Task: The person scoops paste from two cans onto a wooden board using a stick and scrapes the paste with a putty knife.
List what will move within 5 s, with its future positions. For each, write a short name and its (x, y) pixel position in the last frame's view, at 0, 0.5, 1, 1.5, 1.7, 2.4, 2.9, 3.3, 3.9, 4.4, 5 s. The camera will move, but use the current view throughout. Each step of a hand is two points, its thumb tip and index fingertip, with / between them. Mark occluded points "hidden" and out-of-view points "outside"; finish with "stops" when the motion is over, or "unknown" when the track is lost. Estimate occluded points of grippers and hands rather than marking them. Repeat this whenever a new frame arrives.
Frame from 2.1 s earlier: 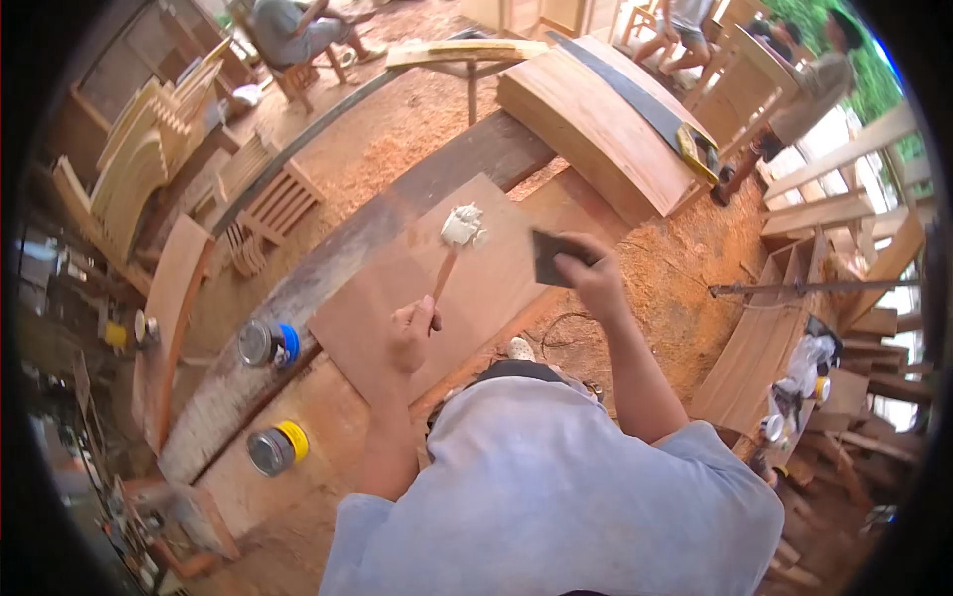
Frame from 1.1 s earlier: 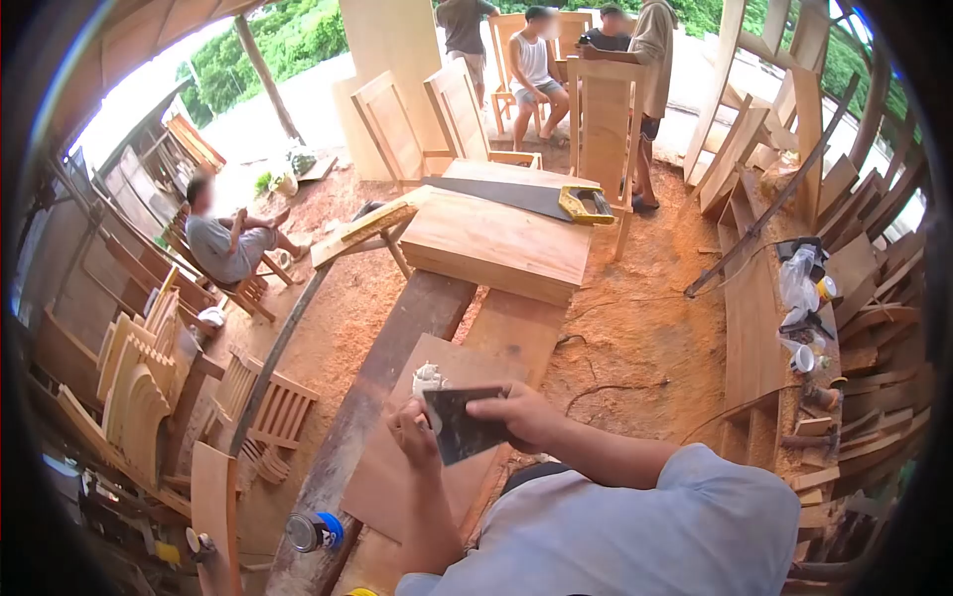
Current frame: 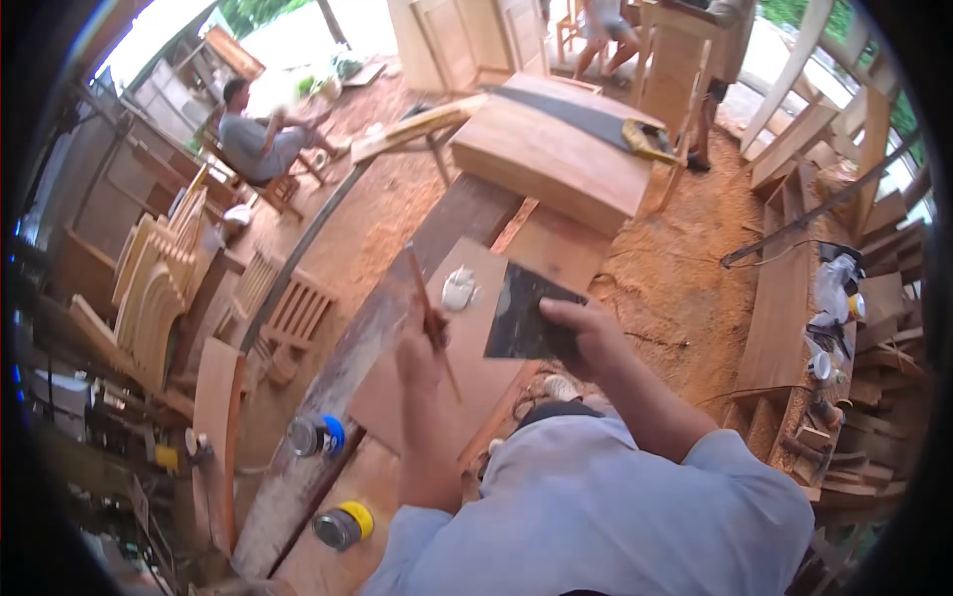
wooden stick: (433, 325) (441, 292) (452, 274) (462, 313) (464, 321) (480, 325) (429, 334) (411, 419) (405, 384) (401, 356) (414, 352)
metal putty knife: (532, 316) (491, 303) (488, 309) (549, 269) (547, 309) (541, 315) (557, 276) (552, 309) (591, 379) (619, 355) (575, 348)
thin plywood mixing board: (444, 355) (444, 355) (444, 355) (444, 355) (444, 355) (444, 355) (444, 355) (452, 356) (457, 353) (481, 353) (497, 348)
left hand: (404, 298)/(432, 312) (424, 298)/(455, 320) (446, 303)/(471, 306) (451, 318)/(460, 340) (446, 321)/(451, 347) (462, 324)/(464, 346) (429, 328)/(438, 351) (390, 388)/(406, 403) (398, 342)/(388, 331) (406, 356)/(399, 358) (420, 361)/(398, 352)
right hand: (544, 306)/(523, 292) (504, 290)/(488, 272) (499, 294)/(487, 277) (563, 253)/(550, 238) (556, 279)/(546, 273) (548, 288)/(542, 283) (569, 265)/(557, 253) (555, 297)/(546, 291) (595, 373)/(592, 362) (618, 356)/(616, 340) (573, 377)/(561, 350)

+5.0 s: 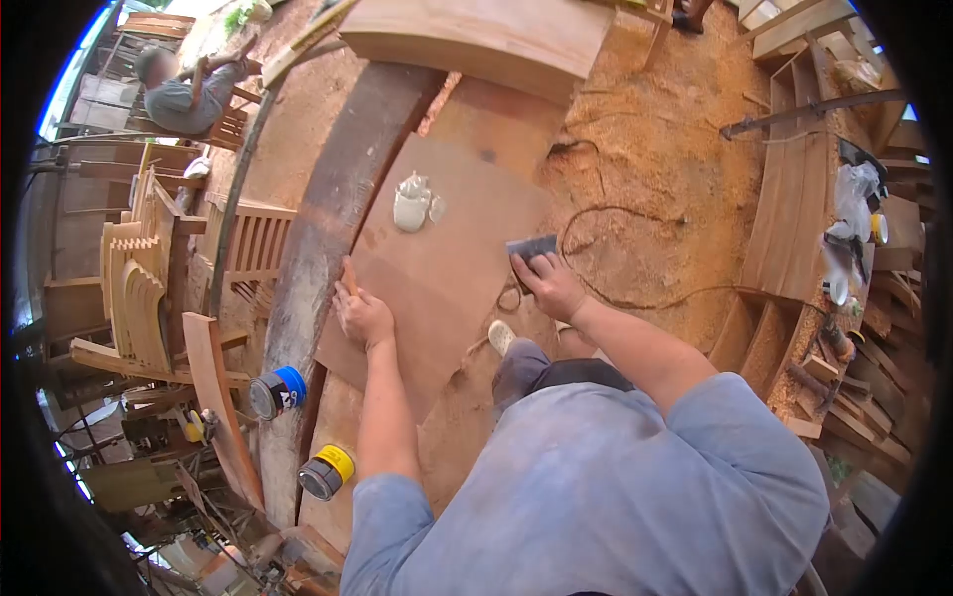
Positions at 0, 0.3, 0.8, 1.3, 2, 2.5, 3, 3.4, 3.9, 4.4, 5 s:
wooden stick: (350, 280) (351, 283) (355, 281) (355, 281) (357, 280) (369, 329) (373, 313) (491, 220) (591, 235) (656, 300) (581, 30)
metal putty knife: (532, 252) (569, 256) (537, 214) (499, 220) (455, 228) (535, 45) stops
blue-labelled can: (277, 392) (277, 392) (277, 392) (277, 392) (277, 392) (277, 392) (277, 392) (277, 392) (277, 392) (281, 395) (391, 323)
round metal can lid: (261, 398) (261, 398) (261, 398) (261, 398) (261, 398) (261, 398) (261, 398) (261, 398) (261, 398) (268, 385) (383, 323)
thin plywood mixing board: (429, 268) (423, 273) (403, 273) (394, 271) (406, 280) (433, 248) stops
left hand: (358, 289)/(335, 285) (358, 288)/(340, 281) (355, 289)/(358, 297) (358, 286)/(360, 295) (362, 286)/(362, 294) (389, 373)/(371, 383) (404, 347)/(405, 358) (365, 412)/(367, 410) (254, 402)/(255, 399) (283, 389)/(261, 385) (418, 341)/(383, 323)
right hand: (535, 285)/(515, 255) (571, 266)/(566, 253) (557, 220)/(541, 211) (498, 225)/(477, 218) (486, 237)/(465, 229) (561, 35)/(560, 41) (494, 298)/(491, 284) (470, 278)/(465, 273) (606, 288)/(607, 284) (622, 332)/(619, 338) (546, 76)/(578, 70)

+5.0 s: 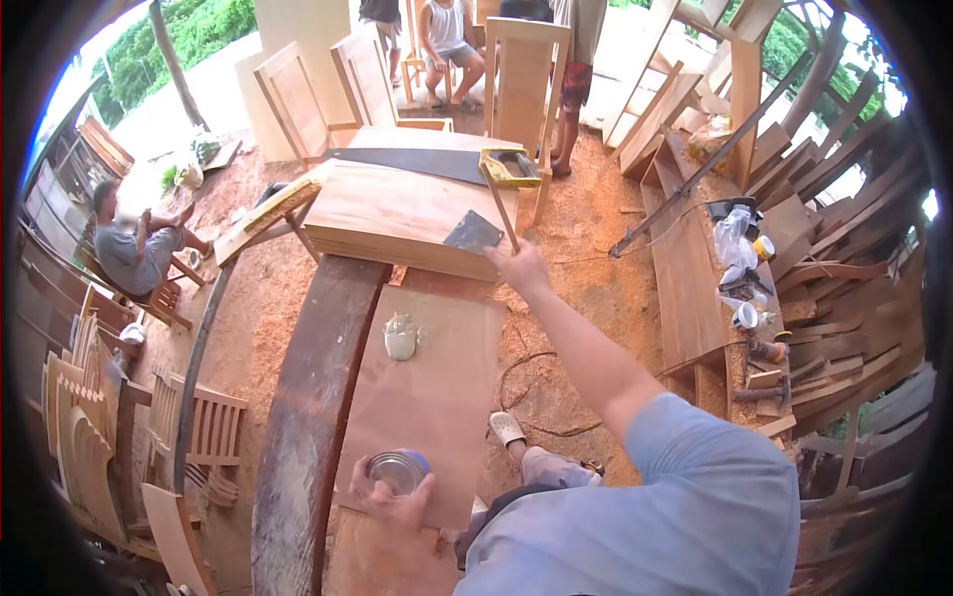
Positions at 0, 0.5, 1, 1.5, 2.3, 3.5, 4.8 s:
wooden stick: (502, 213) (508, 203) (488, 354) (394, 406) (381, 424) (422, 393) (369, 396)
metal putty knife: (474, 234) (489, 240) (476, 420) (437, 467) (433, 467) (448, 460) (429, 433)
blue-labelled can: (398, 475) (396, 474) (397, 467) (400, 463) (408, 459) (418, 449) (401, 459)
round metal can lid: (393, 475) (392, 475) (395, 472) (398, 470) (403, 466) (411, 455) (397, 469)
left hand: (427, 486)/(392, 476) (414, 485)/(381, 466) (376, 449)/(371, 443) (383, 436)/(382, 432) (386, 435)/(391, 434) (432, 459)/(412, 444) (375, 453)/(382, 446)
right hand: (483, 256)/(502, 245) (495, 251)/(507, 236) (489, 392)/(478, 384) (423, 434)/(436, 424) (423, 447)/(433, 428) (430, 437)/(429, 433) (402, 434)/(409, 414)

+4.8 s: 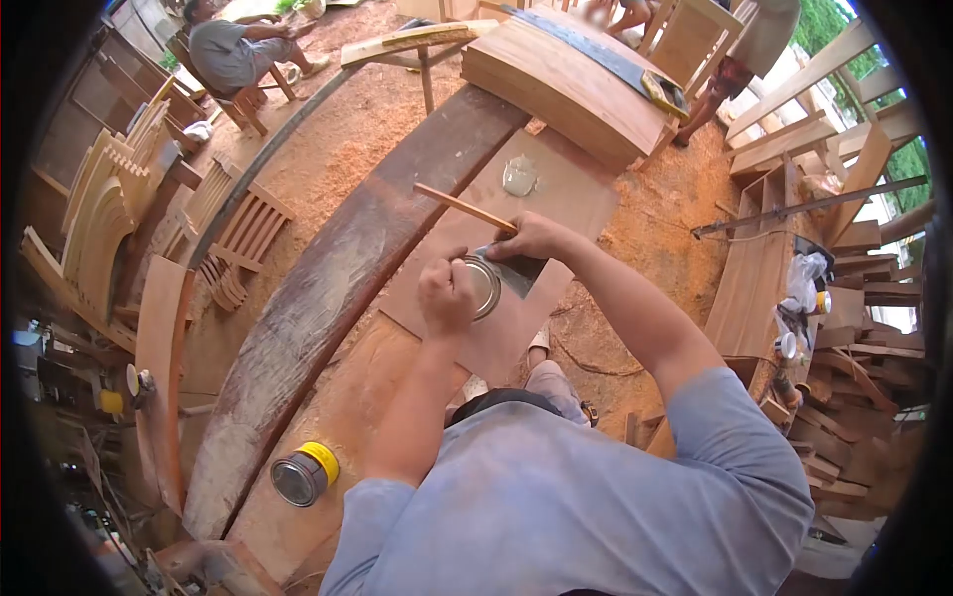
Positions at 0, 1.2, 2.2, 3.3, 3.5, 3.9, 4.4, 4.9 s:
wooden stick: (472, 212) (631, 101) (488, 222) (646, 159) (632, 247) (652, 314) (561, 291) (543, 271)
metal putty knife: (517, 268) (616, 128) (524, 280) (604, 106) stops
round metal can lid: (474, 286) (461, 283) (480, 283) (470, 277) (422, 282) (321, 288) stops
left hand: (459, 262)/(464, 261) (474, 286)/(450, 292) (505, 292)/(485, 278) (490, 279)/(472, 280) (418, 273)/(411, 262) (289, 289)/(299, 278) (481, 322)/(463, 276) (459, 320)/(454, 275)
right hand: (488, 258)/(498, 248) (625, 127)/(628, 129) (510, 270)/(528, 254) (627, 176)/(625, 185) (627, 271)/(624, 275) (645, 331)/(641, 337) (592, 318)/(585, 302) (536, 281)/(517, 274)

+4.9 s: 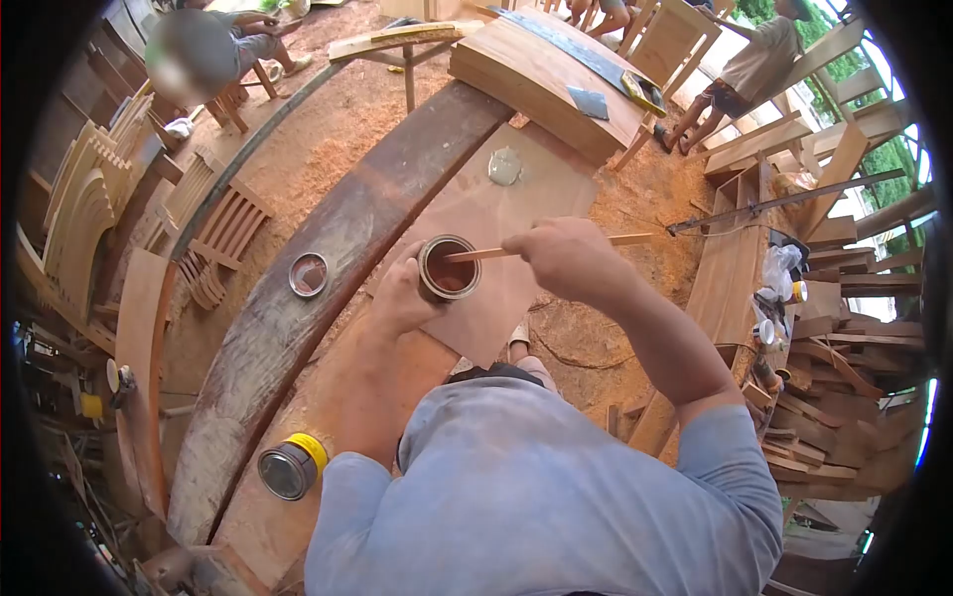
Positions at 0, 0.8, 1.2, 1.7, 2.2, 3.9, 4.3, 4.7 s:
wooden stick: (539, 249) (560, 270) (548, 303) (509, 317) (483, 293) (479, 282) (464, 294) (458, 304)
blue-labelled can: (448, 268) (482, 287) (474, 285) (465, 281) (424, 268) (425, 269) (409, 295) (407, 299)
left hand: (453, 302)/(448, 257) (466, 264)/(474, 255) (454, 262)/(471, 252) (438, 252)/(462, 244) (386, 253)/(408, 246) (444, 295)/(427, 270) (435, 312)/(412, 277) (426, 303)/(413, 301)
right hand: (533, 258)/(514, 252) (525, 282)/(524, 283) (524, 305)/(514, 303) (513, 321)/(502, 309) (494, 311)/(493, 300) (487, 298)/(488, 289) (476, 312)/(475, 301) (472, 326)/(474, 308)

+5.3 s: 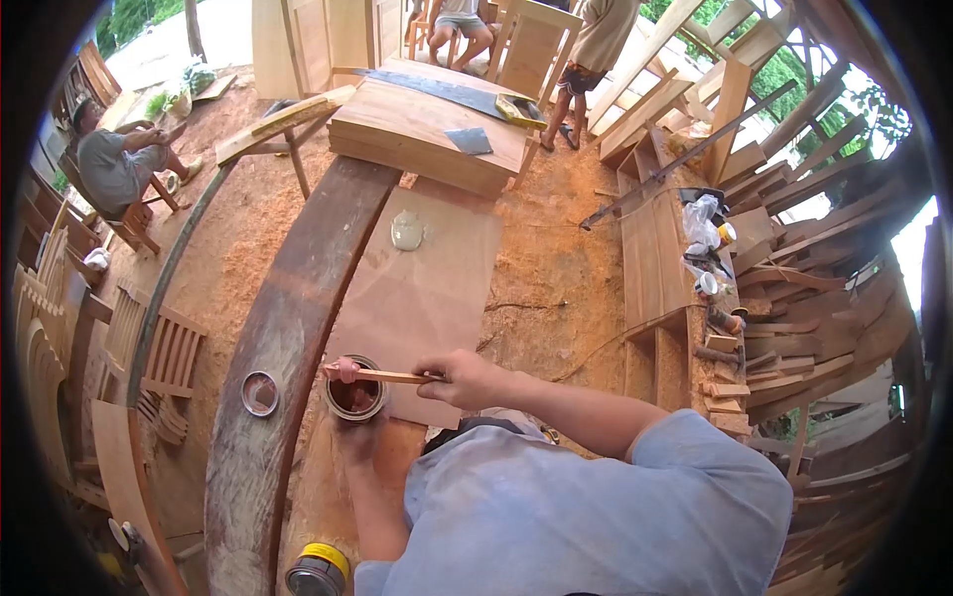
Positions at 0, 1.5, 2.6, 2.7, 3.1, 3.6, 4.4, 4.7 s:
wooden stick: (402, 377) (409, 336) (413, 335) (409, 337) (421, 334) (415, 343) (418, 347) (417, 351)
left hand: (388, 402)/(353, 378) (388, 407)/(353, 384) (384, 415)/(361, 401) (384, 412)/(364, 396) (386, 408)/(361, 389) (385, 411)/(352, 388) stops
right hand: (419, 392)/(415, 379) (423, 344)/(415, 332) (430, 347)/(419, 337) (431, 348)/(419, 334) (457, 350)/(432, 338) (464, 354)/(432, 347) (463, 357)/(445, 349) (460, 364)/(444, 353)

